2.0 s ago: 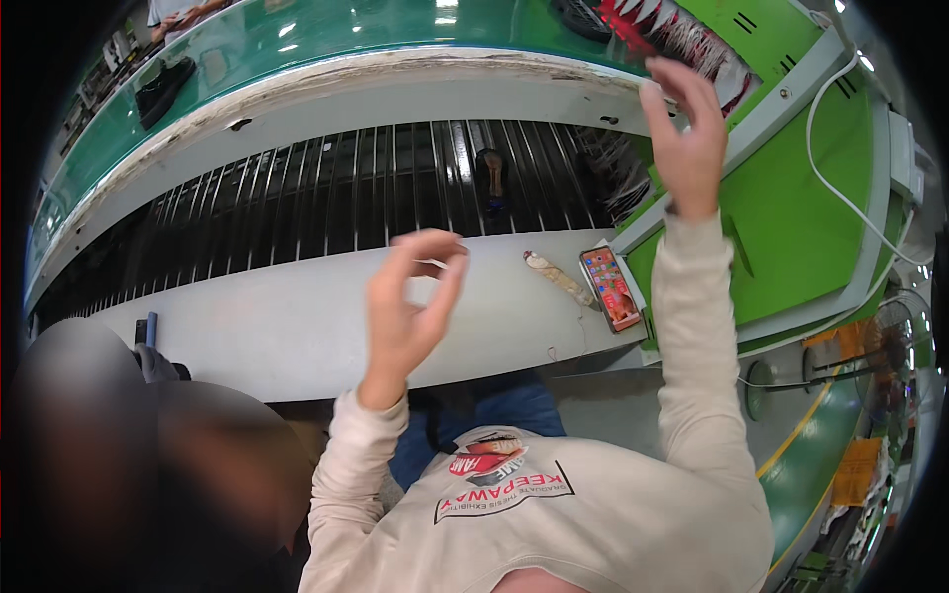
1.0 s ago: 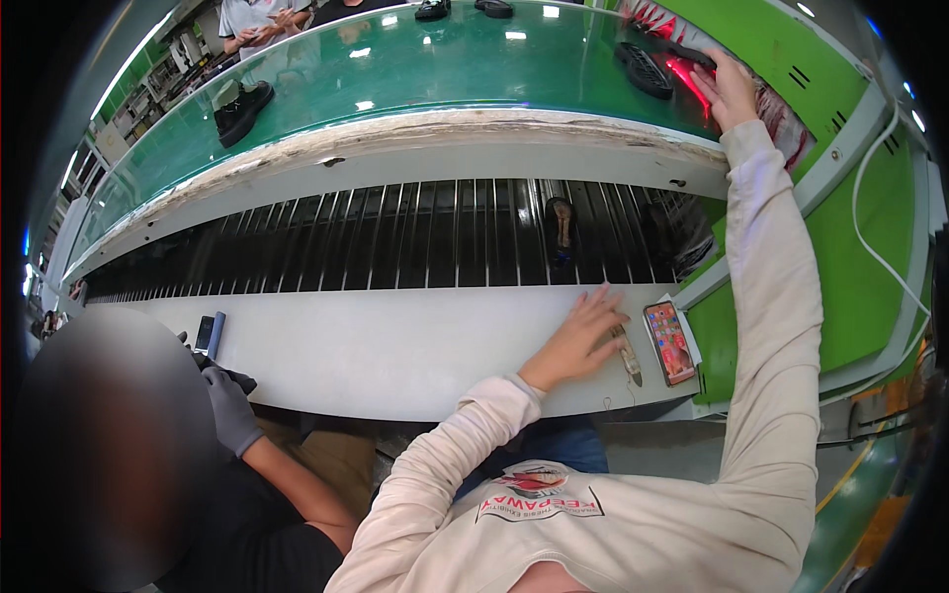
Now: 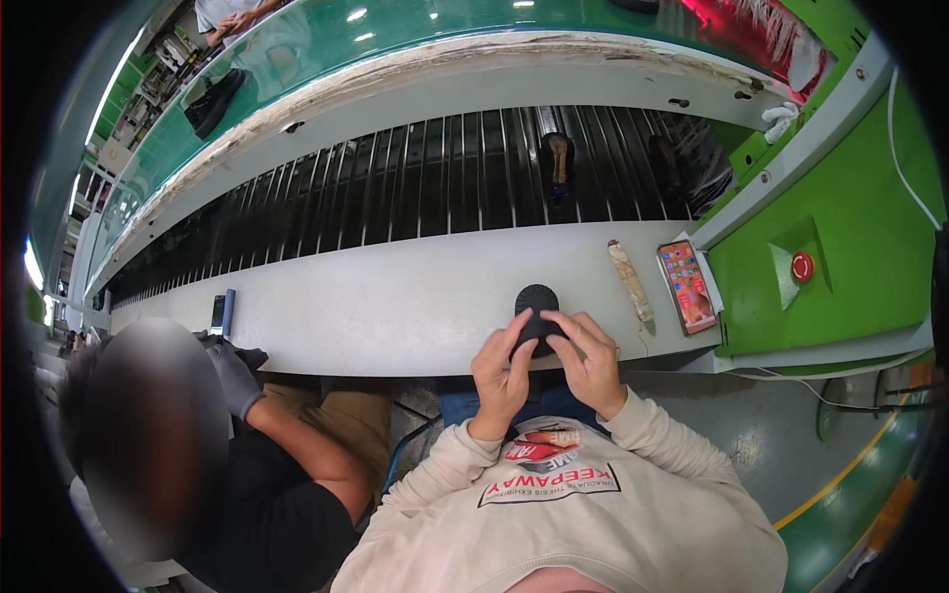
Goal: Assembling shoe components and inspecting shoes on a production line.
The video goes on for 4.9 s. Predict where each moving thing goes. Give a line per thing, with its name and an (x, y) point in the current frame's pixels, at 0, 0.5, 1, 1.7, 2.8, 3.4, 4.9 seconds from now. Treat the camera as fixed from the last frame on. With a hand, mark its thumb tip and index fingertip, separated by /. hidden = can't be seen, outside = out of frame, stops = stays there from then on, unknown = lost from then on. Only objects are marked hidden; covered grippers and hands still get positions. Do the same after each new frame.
black rubber shoe sole: (535, 319) (537, 318) (513, 296) (514, 301) (519, 301) (521, 307) (516, 288)
glossy black shoe upper on green last: (664, 163) (664, 163) (664, 163) hidden (651, 158) (587, 256) (586, 271)
left hand: (530, 341)/(525, 313) (514, 264)/(508, 233) (493, 241)/(490, 234) (497, 245)/(493, 235) (509, 250)/(499, 236) (545, 340)/(545, 319) (491, 226)/(497, 225)
right hand: (553, 340)/(546, 313) (559, 265)/(553, 241) (637, 180)/(650, 160) (674, 308)/(717, 278) (655, 145)/(653, 141) (575, 300)/(604, 241) (583, 285)/(607, 247)

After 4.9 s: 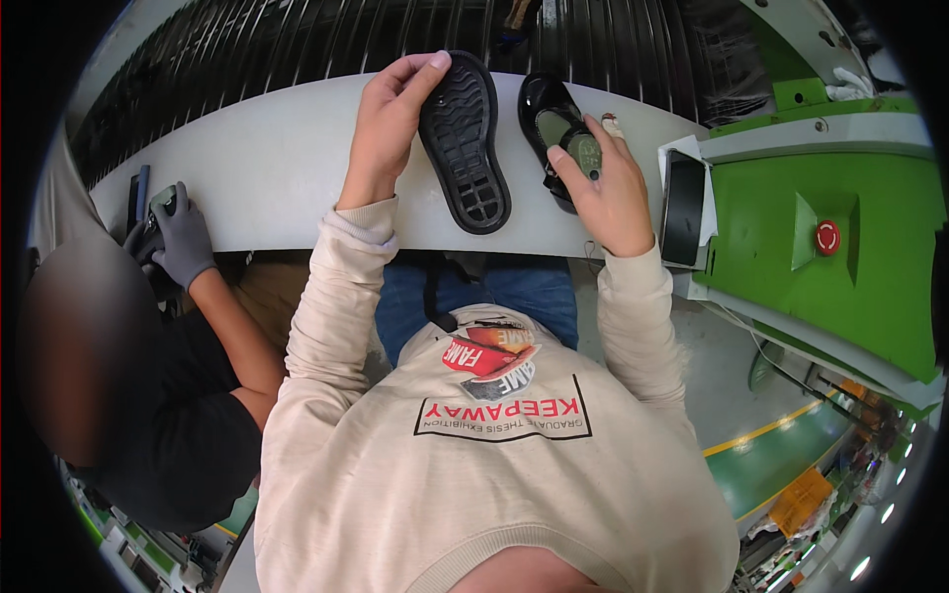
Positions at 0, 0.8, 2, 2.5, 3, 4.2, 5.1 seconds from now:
black rubber shoe sole: (464, 142) (449, 153) (436, 151) (438, 149) (440, 149) (461, 154) (537, 165)
glossy black shoe upper on green last: (560, 138) (525, 207) (488, 231) (487, 232) (489, 233) (507, 237) (579, 195)
left hand: (443, 60)/(452, 62) (480, 153)/(454, 70) (501, 185)/(455, 96) (500, 183)/(456, 100) (499, 185)/(459, 103) (515, 194)/(497, 121) (525, 205)/(517, 148)
right hand: (554, 154)/(593, 117) (499, 280)/(568, 191) (478, 298)/(529, 205) (478, 295)/(529, 204) (479, 295)/(530, 204) (495, 296)/(552, 205) (598, 242)/(597, 196)

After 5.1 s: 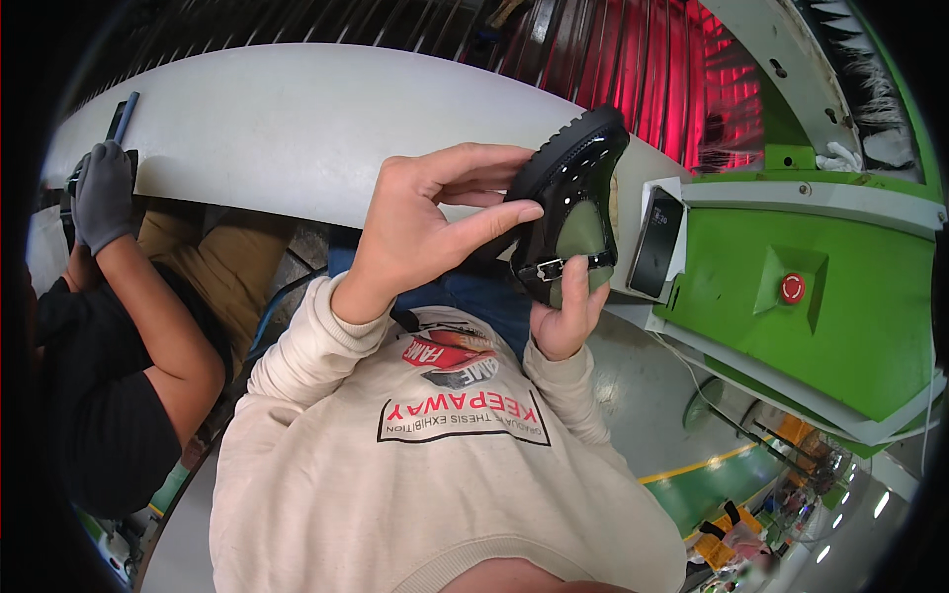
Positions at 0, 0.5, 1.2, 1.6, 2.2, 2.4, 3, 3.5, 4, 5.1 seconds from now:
black rubber shoe sole: (537, 175) (522, 170) (514, 171) (524, 169) (516, 158) (475, 147) (496, 192) (527, 166) (532, 140) (561, 154)
glossy black shoe upper on green last: (572, 212) (562, 209) (563, 198) (569, 189) (566, 184) (530, 180) (487, 233) (523, 210) (478, 156) (510, 165)
left hand: (523, 210)/(527, 153) (524, 189)/(529, 137) (523, 170)/(518, 134) (526, 189)/(527, 146) (512, 177)/(506, 159) (483, 199)/(481, 160) (454, 236)/(467, 180) (482, 300)/(499, 123) (491, 200)/(471, 107) (515, 200)/(490, 129)
right hand: (577, 261)/(582, 217) (564, 254)/(573, 211) (554, 238)/(580, 193) (584, 224)/(582, 192) (556, 222)/(584, 181) (519, 240)/(580, 171) (528, 269)/(511, 220) (549, 245)/(555, 206) (624, 116)/(506, 37) (603, 108)/(540, 85)

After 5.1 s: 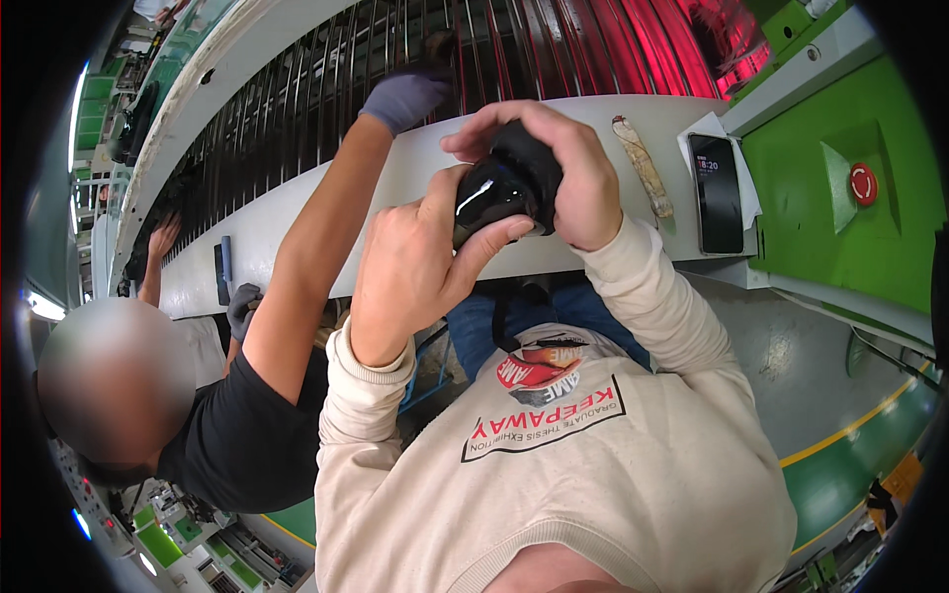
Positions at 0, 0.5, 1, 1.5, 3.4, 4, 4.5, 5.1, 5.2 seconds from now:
black rubber shoe sole: (534, 166) (532, 171) (507, 196) (512, 248) (531, 237) (443, 219) (497, 222) stops
glossy black shoe upper on green last: (492, 200) (503, 203) (487, 236) (495, 218) (512, 212) (454, 181) (500, 190) stops
left hand: (514, 226)/(469, 177) (538, 228)/(472, 175) (527, 263)/(474, 193) (447, 264)/(478, 222) (515, 266)/(485, 199) (444, 250)/(376, 190) (493, 231)/(449, 189) (498, 231)/(450, 191) (501, 232)/(451, 194)
right hand: (543, 104)/(477, 122) (538, 121)/(474, 138) (510, 179)/(470, 182) (537, 272)/(502, 191) (550, 246)/(549, 135) (508, 260)/(516, 139) (528, 241)/(534, 153) (524, 255)/(533, 157) (526, 253)/(535, 157)

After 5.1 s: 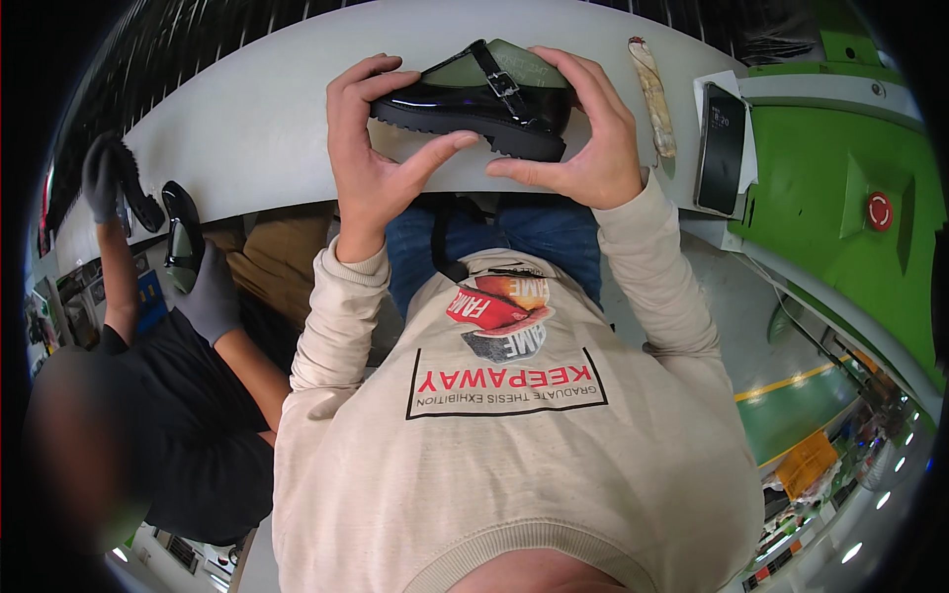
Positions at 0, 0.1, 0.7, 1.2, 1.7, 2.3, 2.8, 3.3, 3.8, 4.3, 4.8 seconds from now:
black rubber shoe sole: (469, 127) (473, 127) (483, 166) (484, 168) (481, 166) (466, 155) (480, 144) (490, 145) (463, 151) (448, 126) (422, 76)
glossy black shoe upper on green last: (477, 89) (480, 88) (478, 121) (476, 123) (487, 116) (456, 116) (467, 103) (490, 104) (467, 112) (472, 80) (465, 78)
knife with tape-wrapped handle: (652, 102) (652, 102) (652, 102) (652, 102) (617, 77) (542, 58) (521, 78) (640, 67) (622, 78) stops
left hand: (466, 136)/(413, 76) (471, 137)/(415, 80) (468, 183)/(409, 131) (469, 184)/(411, 125) (467, 179)/(428, 111) (479, 168)/(431, 98) (446, 137)/(427, 98) (476, 159)/(434, 99) (288, 111)/(395, 108) (397, 22)/outside (493, 19)/outside
right hand: (496, 169)/(538, 54) (499, 167)/(539, 54) (498, 199)/(514, 84) (499, 182)/(526, 72) (608, 90)/(625, 52) outside/(519, 61) outside/(509, 50) (613, 62)/(630, 47) (490, 184)/(515, 64) (475, 173)/(611, 85) (486, 152)/(531, 56)

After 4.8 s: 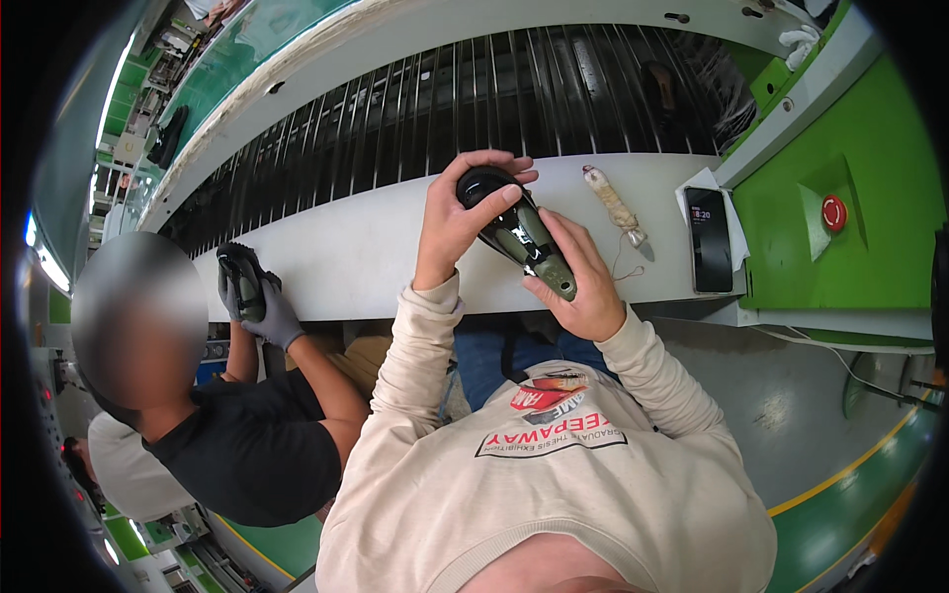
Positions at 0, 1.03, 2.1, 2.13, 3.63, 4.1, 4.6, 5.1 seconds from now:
black rubber shoe sole: (486, 230) outside hidden hidden (340, 1) stops
glossy black shoe upper on green last: (515, 230) outside hidden hidden outside stops
black rubber shoe sole: hidden outside outside outside hidden (549, 131) (573, 248) (518, 185)
left hand: (517, 190)/(509, 159) (529, 150)/(524, 143) (536, 151)/(532, 152) (536, 150)/(533, 152) (532, 156)/(529, 151) (465, 132)/(480, 109) (552, 235)/(557, 214) (488, 143)/(497, 133)
right hand: (529, 281)/(546, 211) outside outside outside unknown

